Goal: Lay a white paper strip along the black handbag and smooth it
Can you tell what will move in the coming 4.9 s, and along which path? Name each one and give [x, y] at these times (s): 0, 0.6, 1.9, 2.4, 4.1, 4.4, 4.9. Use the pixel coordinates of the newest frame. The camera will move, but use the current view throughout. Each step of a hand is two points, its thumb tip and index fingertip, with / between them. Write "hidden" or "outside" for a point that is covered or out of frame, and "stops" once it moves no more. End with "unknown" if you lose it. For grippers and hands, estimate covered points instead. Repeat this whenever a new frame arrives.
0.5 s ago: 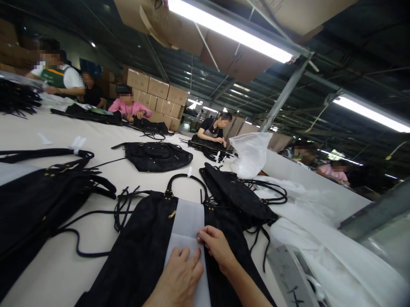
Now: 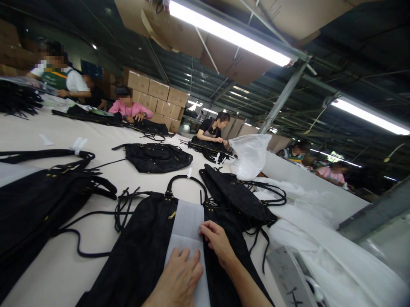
wide white paper strip: [188, 247] [188, 248] [188, 246] [187, 246] [186, 261] [188, 252] [187, 247]
piece of clear tape: hidden hidden hidden hidden outside [174, 251] [174, 246]
left hand: [197, 290]/[200, 267] [195, 291]/[199, 273] [194, 291]/[201, 266] [195, 292]/[202, 267] [181, 294]/[192, 273] [190, 292]/[191, 276] [185, 283]/[186, 270]
right hand: [201, 227]/[201, 231] [200, 233]/[201, 238] [196, 237]/[201, 219] [197, 223]/[203, 222] outside [173, 239]/[175, 241] [176, 231]/[174, 237]

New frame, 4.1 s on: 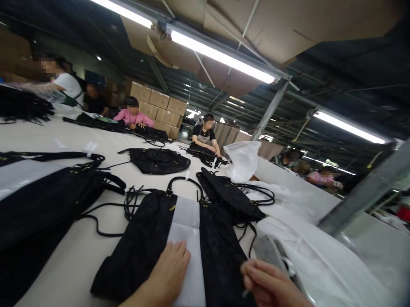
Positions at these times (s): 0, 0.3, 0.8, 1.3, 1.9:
wide white paper strip: [184, 243] [187, 238] [185, 232] stops
piece of clear tape: [245, 288] [176, 231] [175, 229] [176, 226] [176, 226]
left hand: [180, 267]/[189, 253] [188, 266]/[189, 256] [184, 261]/[185, 253] [187, 263]/[186, 253] [184, 257]/[186, 254]
right hand: [234, 259]/[231, 265] [175, 221]/[176, 225] [177, 218]/[176, 224] [178, 219]/[178, 222] [176, 219]/[182, 216]

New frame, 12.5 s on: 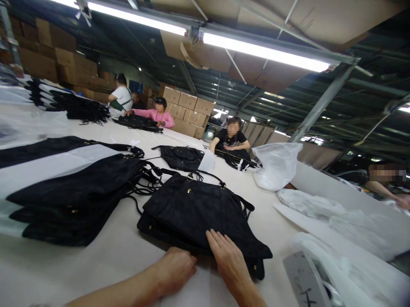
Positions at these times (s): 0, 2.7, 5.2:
black handbag: [199, 215] [193, 195] [195, 199]
left hand: [193, 267]/[194, 267] [205, 195]/[209, 181] [208, 196]/[212, 194]
right hand: [220, 247]/[206, 234] [204, 176]/[208, 178] [214, 184]/[211, 179]

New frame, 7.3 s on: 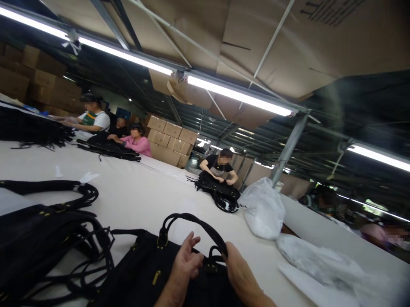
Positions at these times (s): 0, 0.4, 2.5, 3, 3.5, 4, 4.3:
black handbag: [170, 277] [177, 280] [167, 271] [163, 263] [179, 283] [183, 283] [185, 284]
small white paper wrap: hidden hidden hidden [206, 260] [201, 271] [210, 260] [209, 259]
left hand: [202, 251]/[196, 235] [206, 255]/[203, 254] [196, 248]/[198, 249] [194, 263]/[190, 274] [202, 258]/[210, 264] [204, 252]/[204, 263] [199, 248]/[202, 254]
right hand: [225, 254]/[222, 254] [230, 288]/[221, 275] unknown

